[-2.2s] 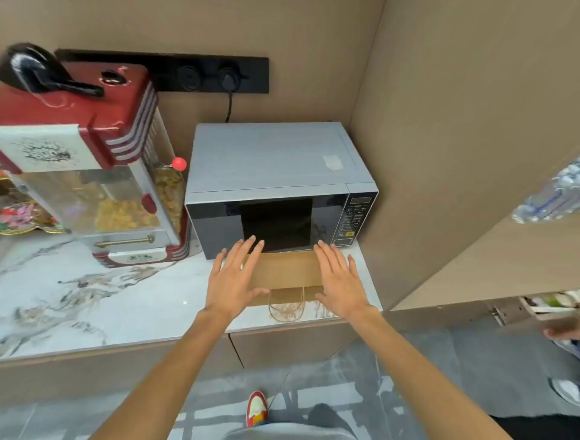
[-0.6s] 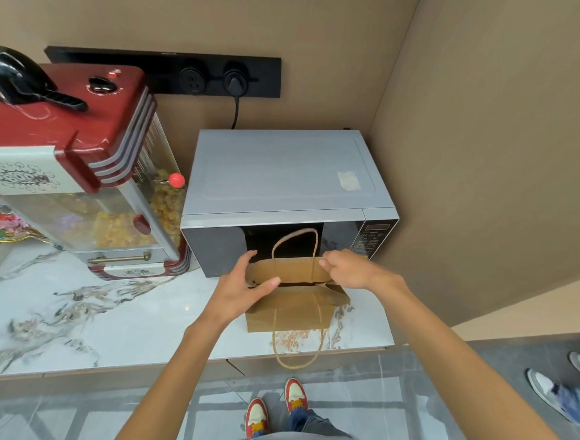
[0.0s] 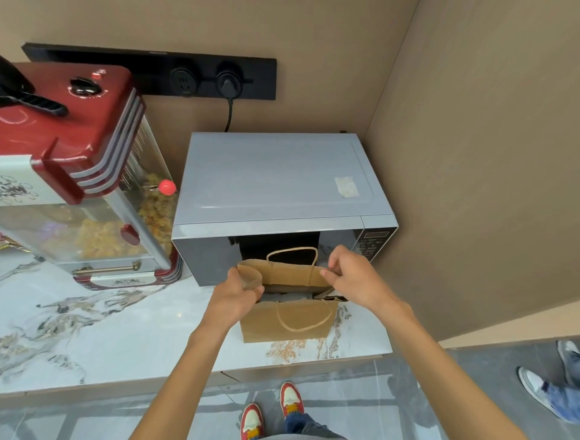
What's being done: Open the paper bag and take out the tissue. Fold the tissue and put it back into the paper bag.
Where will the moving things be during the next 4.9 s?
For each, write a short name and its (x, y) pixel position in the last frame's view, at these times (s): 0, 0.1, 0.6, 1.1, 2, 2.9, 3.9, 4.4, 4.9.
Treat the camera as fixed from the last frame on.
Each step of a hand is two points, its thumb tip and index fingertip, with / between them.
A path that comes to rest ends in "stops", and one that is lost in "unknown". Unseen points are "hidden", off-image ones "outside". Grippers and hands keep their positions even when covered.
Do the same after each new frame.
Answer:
brown paper bag: (287, 304) (288, 304) (279, 305) (286, 294) (300, 310) (299, 310) (301, 324) (310, 309) (310, 309)
white tissue: (285, 297) (285, 297) (285, 297) (285, 297) (270, 311) (268, 307) (318, 309) (361, 295) (359, 286)
left hand: (260, 284)/(243, 273) (260, 284)/(240, 269) (246, 300)/(234, 260) (229, 304)/(224, 262) (233, 300)/(229, 260) (242, 289)/(234, 266) (268, 287)/(249, 253) (266, 234)/(311, 267) (307, 246)/(319, 239)
right hand: (323, 270)/(331, 271) (326, 270)/(342, 276) (282, 289)/(300, 304) (303, 305)/(278, 274) (299, 331)/(280, 305) (281, 331)/(282, 323) (348, 266)/(331, 277) (404, 212)/(372, 215) (402, 204)/(388, 223)

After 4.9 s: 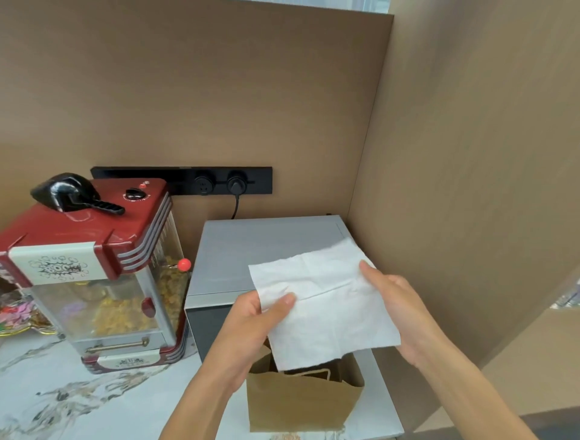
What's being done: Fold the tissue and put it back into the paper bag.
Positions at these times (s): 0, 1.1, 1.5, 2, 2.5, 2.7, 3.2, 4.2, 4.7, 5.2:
white tissue: (322, 304) (317, 271) (317, 280) (310, 255) (320, 218) (315, 230) (320, 261) (311, 254) stops
left hand: (295, 295)/(304, 290) (264, 260)/(275, 244) (263, 246)/(265, 255) (300, 220)/(304, 228) (319, 257)/(335, 248) (308, 236)/(328, 249) (324, 248)/(338, 252) (296, 243)/(306, 232) (284, 237)/(300, 231) (280, 232)/(297, 236)
right hand: (361, 261)/(357, 278) (368, 265)/(349, 253) (374, 270)/(380, 275) (338, 247)/(323, 242) (320, 239)/(319, 243) (308, 256)/(304, 263) (328, 249)/(299, 237) (314, 240)/(309, 232) (333, 236)/(324, 226) (348, 238)/(337, 239)

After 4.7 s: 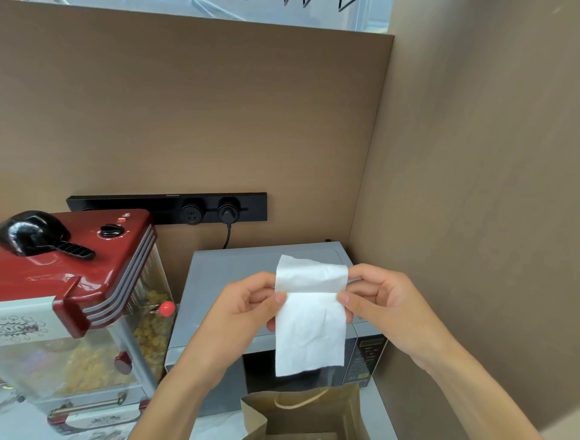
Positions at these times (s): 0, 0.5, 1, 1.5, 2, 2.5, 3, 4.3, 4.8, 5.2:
white tissue: (311, 314) (312, 316) (319, 316) (318, 315) (314, 318) (314, 319) (319, 296) (329, 317) (336, 331) (329, 337)
left hand: (279, 292)/(298, 286) (274, 287)/(295, 295) (281, 290)/(311, 302) (305, 281)/(314, 287) (298, 276)/(306, 286) (310, 278)/(312, 279) (310, 265)/(320, 267) (313, 283)/(323, 303) (318, 296)/(324, 310) (295, 317)/(298, 326)
right hand: (338, 292)/(328, 281) (356, 292)/(344, 300) (328, 280)/(322, 294) (326, 280)/(318, 291) (319, 287)/(320, 292) (333, 287)/(330, 301) (334, 276)/(319, 278) (341, 281)/(320, 299) (333, 310)/(323, 313) (334, 314)/(316, 323)

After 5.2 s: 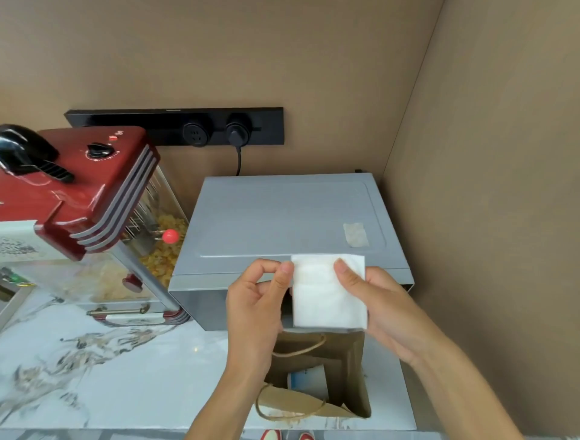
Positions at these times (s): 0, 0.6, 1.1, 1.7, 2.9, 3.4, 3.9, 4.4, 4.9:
brown paper bag: (313, 379) (313, 379) (293, 357) (289, 355) (294, 357) (295, 357) (291, 357) (301, 359) (293, 365)
white tissue: (328, 292) (370, 362) (311, 369) (290, 368) (269, 371) (268, 374) (268, 371) (280, 373) (280, 373)
left hand: (287, 265)/(293, 274) (262, 339)/(259, 329) (272, 394)/(255, 306) (269, 394)/(250, 307) (262, 393)/(247, 304) (264, 394)/(247, 309) (265, 388)/(250, 305) (276, 398)/(262, 307) (277, 399)/(262, 311)
right hand: (338, 266)/(316, 272) (374, 345)/(365, 346) (310, 339)/(315, 341) (288, 347)/(291, 353) (269, 360)/(271, 364) (281, 374)/(281, 369) (276, 371)/(281, 367) (326, 376)/(325, 361) (323, 372)/(332, 369)

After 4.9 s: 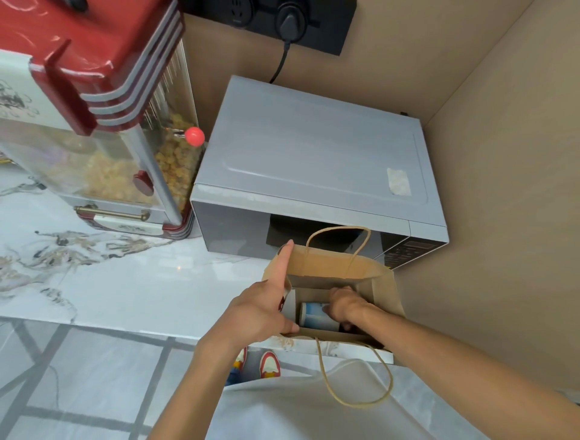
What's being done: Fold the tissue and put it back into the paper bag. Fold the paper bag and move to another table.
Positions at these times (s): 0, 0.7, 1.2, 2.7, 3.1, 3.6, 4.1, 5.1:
brown paper bag: (333, 299) (333, 300) (336, 301) (327, 301) (320, 313) (318, 321) (312, 316) (308, 321)
blue and white paper cup: (319, 316) (314, 300) (313, 308) (324, 304) (324, 304) hidden hidden hidden
left hand: (299, 327)/(297, 241) (300, 324)/(297, 241) (302, 321)/(298, 240) (273, 261)/(282, 273) (277, 287)/(281, 291) (276, 298)/(280, 291) (298, 310)/(312, 293) (304, 297)/(299, 295)
right hand: (326, 308)/(333, 307) (311, 319)/(307, 311) (316, 325)/(315, 317) (384, 275)/(366, 291) (370, 291)/(367, 290) (351, 319)/(349, 299) (325, 316)/(313, 296) (331, 306)/(315, 296)

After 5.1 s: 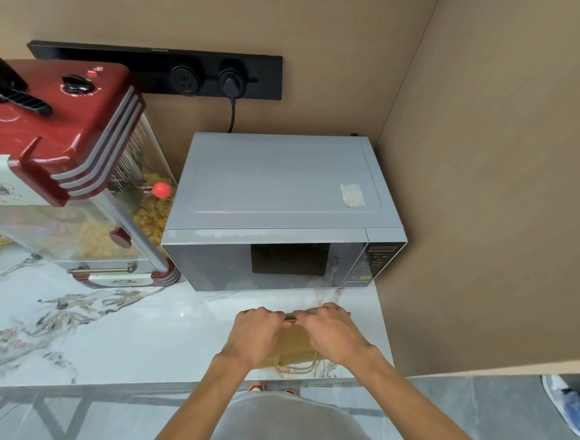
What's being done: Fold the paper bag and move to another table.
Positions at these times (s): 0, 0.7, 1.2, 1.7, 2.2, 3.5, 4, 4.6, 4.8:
brown paper bag: (293, 343) (294, 344) (296, 341) (295, 342) (297, 340) (298, 333) (301, 278) (306, 144) (313, 87)
left hand: (285, 320)/(282, 318) (266, 327)/(284, 321) (263, 327)/(279, 317) (277, 314)/(275, 317) (266, 317)/(269, 325) (255, 318)/(250, 333) (243, 255)/(247, 262) (214, 75)/(226, 57) outside
right hand: (312, 324)/(297, 316) (313, 325)/(293, 318) (320, 323)/(301, 317) (330, 323)/(314, 320) (326, 317)/(314, 314) (344, 319)/(358, 332) (358, 256)/(381, 275) (406, 90)/(404, 118) (430, 15)/(425, 50)

